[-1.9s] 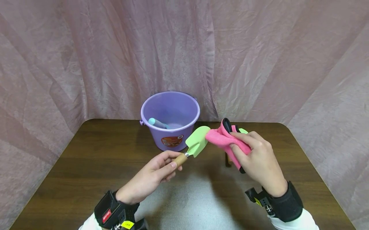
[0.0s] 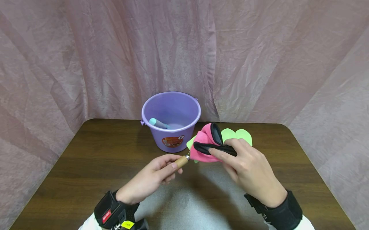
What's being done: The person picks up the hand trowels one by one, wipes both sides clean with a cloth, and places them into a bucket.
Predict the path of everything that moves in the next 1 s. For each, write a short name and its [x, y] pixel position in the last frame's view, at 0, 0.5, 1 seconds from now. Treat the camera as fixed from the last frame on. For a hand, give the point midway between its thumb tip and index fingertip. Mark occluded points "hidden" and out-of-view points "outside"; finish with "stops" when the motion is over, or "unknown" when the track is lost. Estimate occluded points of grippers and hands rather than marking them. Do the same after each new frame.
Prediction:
pink cloth with black trim: [210, 145] [220, 136] [228, 134]
right hand: [213, 153] [223, 144] [229, 141]

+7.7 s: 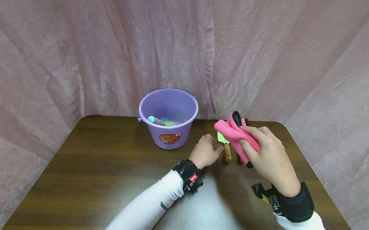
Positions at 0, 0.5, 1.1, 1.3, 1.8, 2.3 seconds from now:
wide green trowel with wooden handle: [225, 141] [226, 141] [222, 140] [219, 139] [212, 141] [199, 147]
pink cloth with black trim: [236, 135] [237, 134] [237, 135] [237, 135] [235, 134] [226, 134]
left hand: [216, 146] [229, 150] [219, 146] [215, 145] [205, 149] [190, 154]
right hand: [239, 134] [241, 133] [240, 134] [240, 134] [240, 134] [230, 138]

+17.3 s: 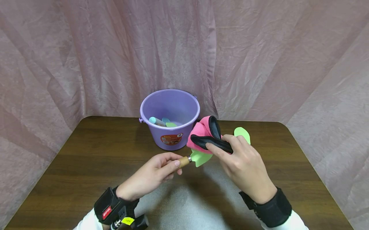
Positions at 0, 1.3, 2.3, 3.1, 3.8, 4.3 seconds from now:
wide green trowel with wooden handle: [193, 158] [192, 152] [192, 151] [193, 153] [189, 150] [189, 149]
pink cloth with black trim: [206, 136] [228, 127] [212, 134] [208, 135] [226, 129] [227, 131]
right hand: [211, 147] [230, 137] [214, 146] [212, 148] [227, 139] [227, 140]

